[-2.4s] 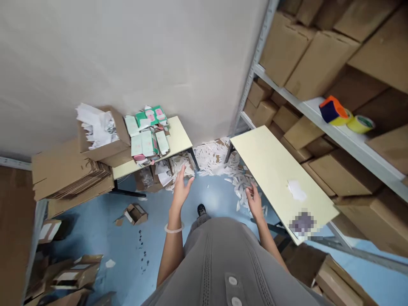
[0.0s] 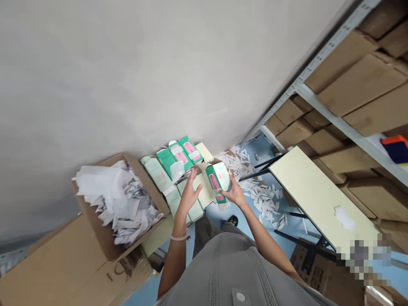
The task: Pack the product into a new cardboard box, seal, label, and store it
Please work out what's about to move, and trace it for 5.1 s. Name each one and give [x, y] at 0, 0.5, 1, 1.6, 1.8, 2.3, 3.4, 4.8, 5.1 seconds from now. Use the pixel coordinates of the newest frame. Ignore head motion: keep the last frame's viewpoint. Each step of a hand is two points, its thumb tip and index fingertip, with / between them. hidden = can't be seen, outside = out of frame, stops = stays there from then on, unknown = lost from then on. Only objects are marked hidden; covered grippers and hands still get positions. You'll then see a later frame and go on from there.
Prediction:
green and pink product carton: [219, 180] [287, 192] [326, 197] [353, 194] [342, 195] [331, 191] [343, 193] [350, 192] [352, 185]
white pump bottle: hidden hidden hidden hidden hidden hidden hidden [342, 192] [376, 186]
left hand: [203, 184]/[193, 169] [287, 193]/[282, 184] [327, 198]/[320, 191] [351, 195]/[355, 183] [342, 197]/[344, 185] [330, 194]/[327, 188] [342, 191]/[337, 188] [341, 202]/[347, 188] [340, 191]/[345, 179]
right hand: [222, 191]/[228, 175] [294, 206]/[299, 190] [334, 205]/[332, 196] [342, 196]/[347, 195] [334, 199]/[338, 194] [330, 195]/[333, 193] [342, 192]/[336, 193] [341, 198]/[343, 186] [372, 190]/[380, 183]

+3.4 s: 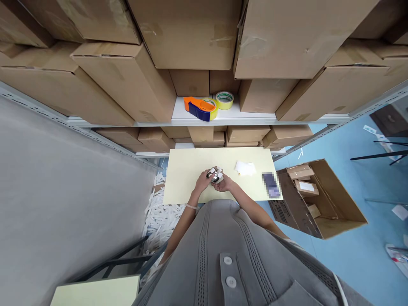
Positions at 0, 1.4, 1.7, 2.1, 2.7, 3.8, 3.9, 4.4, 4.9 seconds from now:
green and pink product carton: [215, 176] [213, 178] [208, 172] [184, 161] [181, 166] [177, 167] stops
white pump bottle: hidden [214, 176] [210, 168] [218, 155] [227, 166] [218, 158] [216, 153] [228, 151] [223, 163]
left hand: [213, 174]/[212, 171] [219, 186]/[213, 168] [210, 180]/[204, 164] [188, 168]/[178, 155] [186, 167]/[173, 157] [223, 160]/[221, 153] [215, 152]/[222, 147] [219, 155]/[221, 145] [215, 154]/[227, 157]
right hand: [217, 171]/[213, 180] [217, 182]/[210, 169] [211, 174]/[210, 162] [231, 156]/[238, 147] [234, 166]/[241, 157] [251, 156]/[238, 157] [248, 160]/[226, 166] [232, 167]/[239, 153] [225, 174]/[231, 154]

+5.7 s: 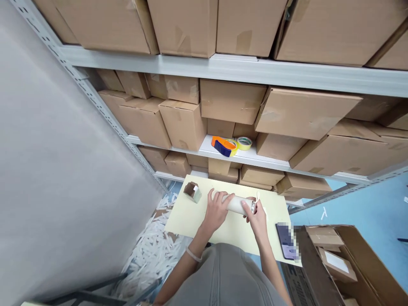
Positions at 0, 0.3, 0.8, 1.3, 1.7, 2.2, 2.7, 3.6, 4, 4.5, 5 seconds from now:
green and pink product carton: [193, 192] [193, 192] [199, 191] [219, 205] [215, 208] [210, 207] [189, 180] stops
white pump bottle: [237, 204] [235, 208] [231, 204] [225, 202] [216, 204] [211, 206] [188, 179] hidden hidden hidden hidden
left hand: [227, 208]/[235, 194] [208, 205]/[197, 187] [201, 198]/[191, 186] [219, 213]/[216, 197] [214, 214]/[215, 203] [212, 216]/[208, 203] [195, 185]/[192, 178] [176, 222]/[162, 220] outside unknown
right hand: [245, 202]/[247, 199] [243, 204]/[248, 205] [239, 202]/[245, 200] [223, 202]/[225, 195] [215, 208]/[216, 201] [221, 204]/[222, 199] [210, 206]/[212, 204] [209, 210]/[211, 206] [192, 264]/[189, 250] outside unknown

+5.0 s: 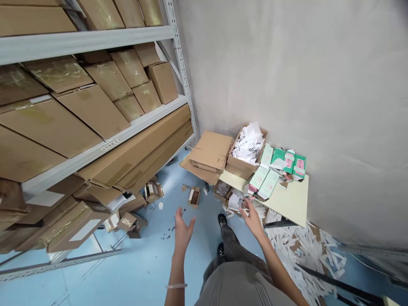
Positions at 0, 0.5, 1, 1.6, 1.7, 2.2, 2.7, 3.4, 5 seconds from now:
brown cardboard shipping box: [212, 150] [212, 150] [209, 149] [207, 146] [207, 144] [225, 129] [244, 161] outside outside
left hand: [194, 216]/[181, 207] [186, 171]/[178, 167] [193, 153]/[192, 154] [193, 147]/[192, 154] [192, 142]/[192, 150] [196, 120]/[199, 128] [217, 131]/[220, 132] outside/[344, 302] outside
right hand: [241, 208]/[244, 197] [211, 161]/[212, 154] [207, 170]/[207, 158] [199, 162]/[206, 150] [198, 158]/[205, 147] [221, 141]/[225, 135] [264, 184]/[262, 184] outside unknown

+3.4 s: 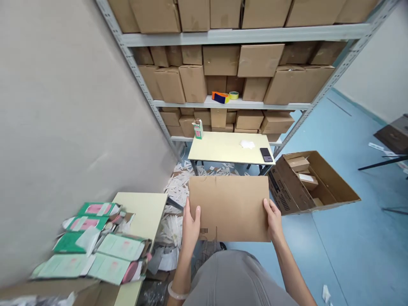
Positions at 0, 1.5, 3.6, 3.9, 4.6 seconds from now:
brown cardboard shipping box: [229, 208] [212, 132] [225, 140] [223, 145] [222, 145]
left hand: [196, 206]/[189, 198] [194, 130]/[191, 132] [207, 133]/[210, 136] [213, 135]/[218, 138] [216, 141]/[207, 143]
right hand: [264, 201]/[259, 202] [233, 119]/[232, 123] [241, 135]/[238, 137] [233, 129]/[231, 132] [232, 135]/[232, 137]

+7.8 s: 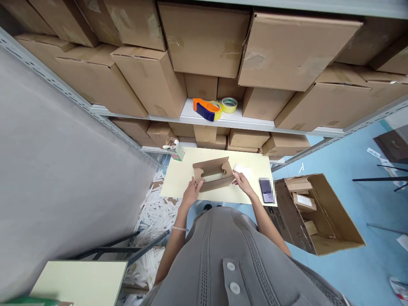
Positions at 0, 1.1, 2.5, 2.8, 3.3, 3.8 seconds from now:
left hand: [202, 182]/[193, 177] [199, 175]/[190, 169] [210, 173]/[214, 167] [219, 182]/[216, 171] stops
right hand: [235, 173]/[232, 171] [229, 169]/[230, 173] [228, 170]/[231, 174] [230, 171]/[231, 174] [239, 157]/[236, 160] [203, 108]/[208, 109]

